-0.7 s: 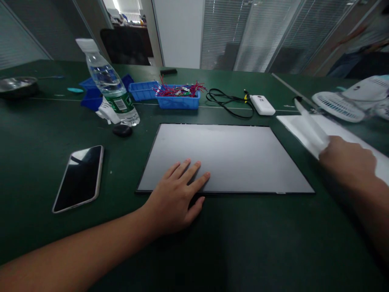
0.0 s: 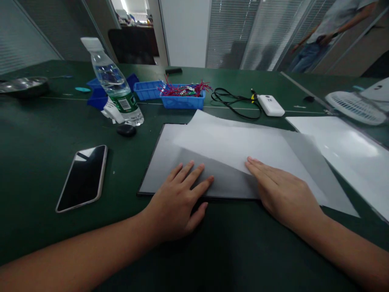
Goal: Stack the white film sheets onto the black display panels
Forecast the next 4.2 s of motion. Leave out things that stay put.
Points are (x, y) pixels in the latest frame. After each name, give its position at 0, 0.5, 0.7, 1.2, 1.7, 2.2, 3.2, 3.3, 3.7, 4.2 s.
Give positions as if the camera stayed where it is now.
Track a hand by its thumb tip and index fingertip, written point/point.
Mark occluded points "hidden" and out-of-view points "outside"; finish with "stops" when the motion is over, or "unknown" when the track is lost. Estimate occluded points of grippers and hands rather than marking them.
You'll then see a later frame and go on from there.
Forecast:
translucent white film sheet: (255, 154) (237, 158) (237, 159) (236, 157) (237, 160) (234, 159) (229, 158) stops
left hand: (204, 203)/(212, 179) (203, 203)/(199, 198) (203, 204)/(198, 199) (214, 226)/(224, 219) (206, 200)/(214, 196) (202, 195)/(212, 190) (199, 194)/(207, 191) (197, 193)/(206, 191) (194, 192)/(204, 189) (196, 195)/(209, 185)
right hand: (260, 181)/(243, 161) (251, 192)/(235, 185) (252, 192)/(236, 186) (252, 193)/(236, 185) (252, 193)/(239, 188) (252, 197)/(239, 191) (256, 202)/(237, 197) (255, 202)/(237, 198) stops

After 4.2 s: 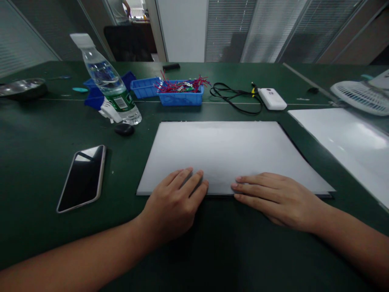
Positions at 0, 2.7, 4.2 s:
translucent white film sheet: (225, 157) (207, 158) (207, 158)
glossy white film sheet: (351, 148) hidden (224, 161)
left hand: (195, 193)/(208, 183) (202, 197)/(215, 182) (198, 200)/(218, 185)

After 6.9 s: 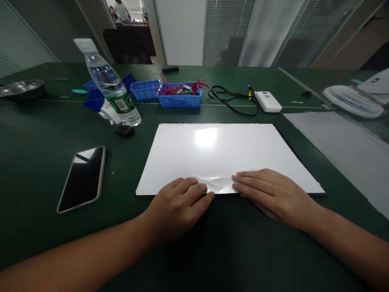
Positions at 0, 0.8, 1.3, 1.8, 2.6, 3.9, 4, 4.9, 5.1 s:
translucent white film sheet: (346, 151) (346, 151) (346, 151) (346, 151) (346, 151) (349, 144) (349, 141) (317, 162) (316, 162)
right hand: (248, 193)/(233, 188) (249, 193)/(233, 188) (249, 193)/(233, 189) (251, 192)/(233, 187) (250, 194)/(235, 187) (314, 142)/(329, 139) (317, 142)/(331, 136) (264, 162)/(268, 150) (264, 163)/(267, 152)

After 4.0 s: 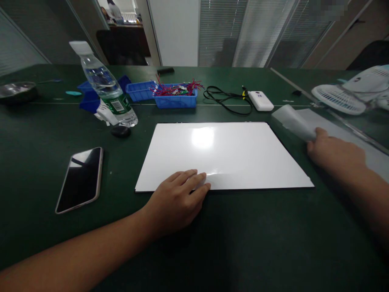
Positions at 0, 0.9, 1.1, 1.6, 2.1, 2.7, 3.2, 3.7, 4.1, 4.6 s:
translucent white film sheet: (333, 135) (303, 155) (303, 155) (280, 163) (256, 161) (229, 158) (217, 155) stops
left hand: (201, 194)/(209, 186) (201, 194)/(209, 186) (200, 194)/(209, 186) (200, 193)/(209, 185) (202, 192)/(210, 186) (200, 192)/(202, 193) (189, 185)/(198, 181) (192, 187)/(200, 178) stops
right hand: (305, 137)/(318, 132) (257, 158)/(261, 146) (258, 159)/(260, 149) (245, 185)/(238, 169) (249, 192)/(229, 181) (246, 187)/(232, 181) (240, 183)/(231, 177) stops

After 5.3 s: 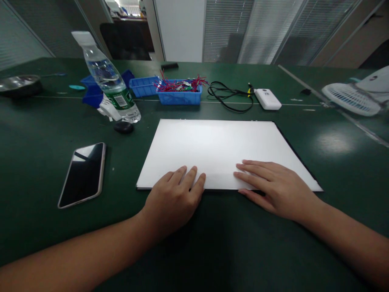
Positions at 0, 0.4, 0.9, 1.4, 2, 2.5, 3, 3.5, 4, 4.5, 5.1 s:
left hand: (197, 187)/(203, 176) (202, 187)/(204, 177) (202, 188)/(204, 174) (166, 183)/(158, 151) (167, 187)/(150, 148) (169, 186)/(152, 151) (169, 184)/(154, 152) (169, 186)/(155, 156) stops
right hand: (244, 188)/(236, 176) (244, 188)/(236, 176) (250, 184)/(240, 171) (313, 151)/(305, 139) (297, 190)/(298, 145) (296, 189)/(296, 145) (296, 185)/(290, 148) (295, 185)/(288, 149) (295, 185)/(289, 148) stops

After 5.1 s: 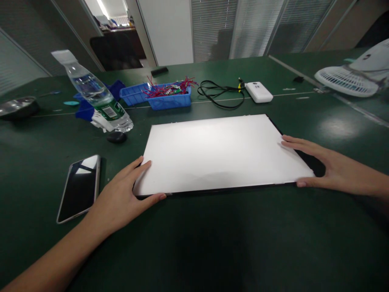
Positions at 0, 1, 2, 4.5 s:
black-framed display panel: (218, 154) (217, 154) (223, 149) (257, 180)
translucent white film sheet: (218, 153) (217, 153) (223, 148) (257, 178)
left hand: (163, 193)/(149, 162) (164, 193)/(148, 159) (164, 193)/(151, 162) (197, 199)/(197, 202)
right hand: (293, 179)/(281, 142) (307, 148)/(292, 140) (315, 142)/(305, 131) unknown

